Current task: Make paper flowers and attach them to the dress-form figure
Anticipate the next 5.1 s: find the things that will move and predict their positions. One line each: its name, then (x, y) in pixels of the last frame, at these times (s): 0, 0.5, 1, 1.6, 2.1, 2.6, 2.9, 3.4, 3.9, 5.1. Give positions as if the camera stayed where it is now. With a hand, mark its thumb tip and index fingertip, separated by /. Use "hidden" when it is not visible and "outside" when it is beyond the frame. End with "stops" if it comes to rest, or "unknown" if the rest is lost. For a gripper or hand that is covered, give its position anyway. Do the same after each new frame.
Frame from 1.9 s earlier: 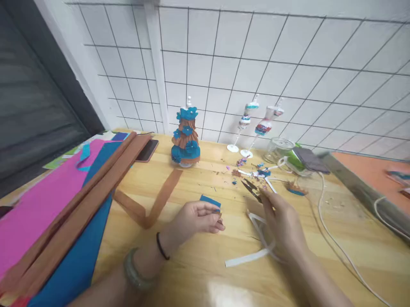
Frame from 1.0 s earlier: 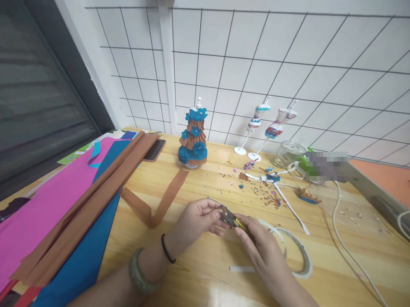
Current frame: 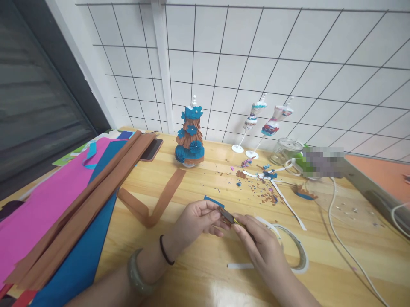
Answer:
yellow and black thread snips: (233, 219) (234, 218) (240, 204) (234, 199) stops
small brown and blue paper flower: (222, 213) (223, 213) (223, 215) (228, 226) (230, 226) (229, 222) (229, 220) (229, 222) stops
left hand: (224, 215)/(223, 213) (225, 213)/(225, 215) (224, 214)/(222, 215) (229, 227)/(230, 211) (230, 228)/(228, 216) (231, 228)/(225, 226) (230, 225)/(224, 222) (232, 229)/(227, 227) (232, 228)/(226, 224) (232, 228)/(226, 223)
right hand: (236, 228)/(229, 221) (238, 224)/(230, 223) (248, 214)/(241, 201) (234, 229)/(227, 223) (232, 226)/(229, 225) (233, 225)/(232, 214) (232, 226)/(231, 216) (231, 226)/(227, 218) (231, 225)/(230, 225) (232, 226)/(232, 226)

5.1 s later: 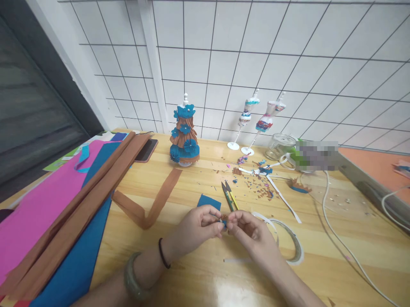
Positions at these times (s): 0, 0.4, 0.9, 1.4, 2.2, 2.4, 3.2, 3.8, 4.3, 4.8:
left hand: (228, 226)/(222, 221) (228, 228)/(224, 225) (226, 225)/(224, 222) (223, 217)/(222, 221) (218, 220)/(217, 222) (219, 218)/(217, 222) (223, 230)/(221, 216) (223, 226)/(219, 210) stops
right hand: (228, 223)/(228, 223) (228, 222)/(228, 223) (228, 222)/(229, 225) (227, 224)/(228, 228) (224, 226)/(227, 231) (226, 225)/(226, 225) (227, 221)/(224, 225) (227, 223)/(226, 215) (224, 224)/(225, 209) (227, 223)/(227, 210)

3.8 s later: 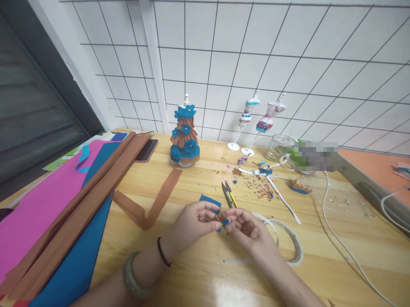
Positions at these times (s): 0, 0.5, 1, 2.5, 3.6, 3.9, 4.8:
left hand: (223, 226)/(219, 210) (222, 223)/(219, 209) (224, 223)/(219, 209) (226, 235)/(222, 214) (226, 229)/(220, 210) (225, 225)/(220, 209) (223, 220)/(220, 209)

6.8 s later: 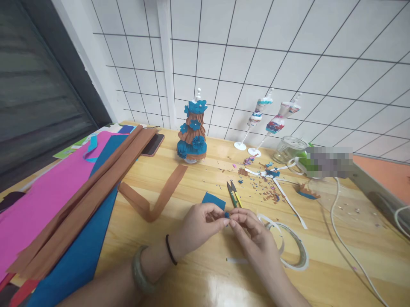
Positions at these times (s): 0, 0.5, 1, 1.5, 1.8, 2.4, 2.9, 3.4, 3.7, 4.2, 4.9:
small brown and blue paper flower: (226, 216) (222, 212) (226, 221) (226, 221) (226, 222) (225, 214) (227, 217) (226, 224) (226, 218) (227, 221) (229, 222)
left hand: (230, 222)/(227, 223) (228, 219)/(226, 217) (229, 225)/(227, 227) (226, 227)/(228, 227) (225, 228)/(227, 228) (229, 220)/(225, 220) (230, 226)/(225, 226) (231, 233)/(229, 233) (229, 226)/(224, 226) (228, 230)/(226, 231) (230, 231)/(228, 230)
right hand: (231, 221)/(228, 225) (233, 223)/(224, 217) (236, 223)/(231, 221) (237, 222)/(234, 229) (236, 224)/(234, 230) (235, 218)/(233, 225) (233, 223)/(232, 227) (234, 224)/(231, 221) (233, 225)/(232, 228) (233, 225)/(232, 226) (232, 225)/(231, 211)

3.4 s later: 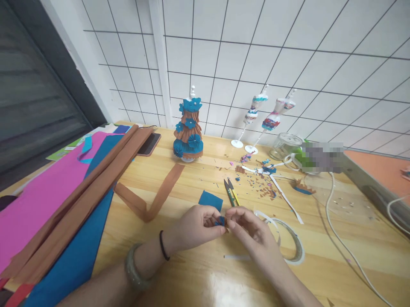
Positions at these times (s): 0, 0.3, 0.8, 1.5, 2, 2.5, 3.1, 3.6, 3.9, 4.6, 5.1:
small brown and blue paper flower: (223, 222) (223, 215) (223, 218) (225, 219) (224, 215) (227, 215) (227, 215) (228, 214) (227, 214) (226, 215) (225, 219)
left hand: (228, 231)/(225, 231) (226, 224)/(221, 224) (225, 227)/(222, 228) (227, 229)/(225, 228) (227, 229)/(224, 225) (228, 234)/(228, 224) (222, 223)/(224, 220) (221, 219)/(220, 223) (224, 224)/(221, 228) (224, 222)/(222, 205) (220, 217)/(220, 202)
right hand: (231, 221)/(227, 218) (229, 222)/(229, 225) (229, 223)/(228, 224) (228, 223)/(227, 209) (231, 217)/(228, 209) (233, 216)/(229, 208) (231, 219)/(233, 206) (232, 217)/(234, 205) (233, 215)/(236, 204) (231, 219)/(232, 205) (227, 223)/(228, 208)

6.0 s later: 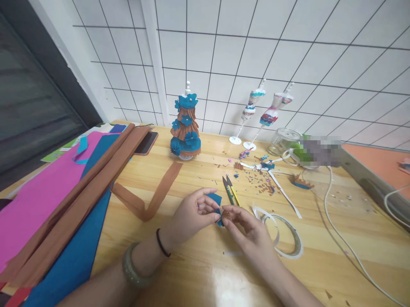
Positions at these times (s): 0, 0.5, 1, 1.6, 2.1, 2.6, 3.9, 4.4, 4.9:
left hand: (222, 216)/(217, 192) (221, 217)/(216, 191) (222, 215)/(216, 193) (222, 215)/(217, 195) (223, 222)/(220, 198) (221, 216)/(219, 196) (224, 226)/(225, 206) (224, 224)/(224, 205) (222, 216)/(220, 198)
right hand: (225, 220)/(222, 211) (224, 224)/(217, 209) (226, 221)/(223, 208) (227, 219)/(224, 208) (227, 218)/(224, 203) stops

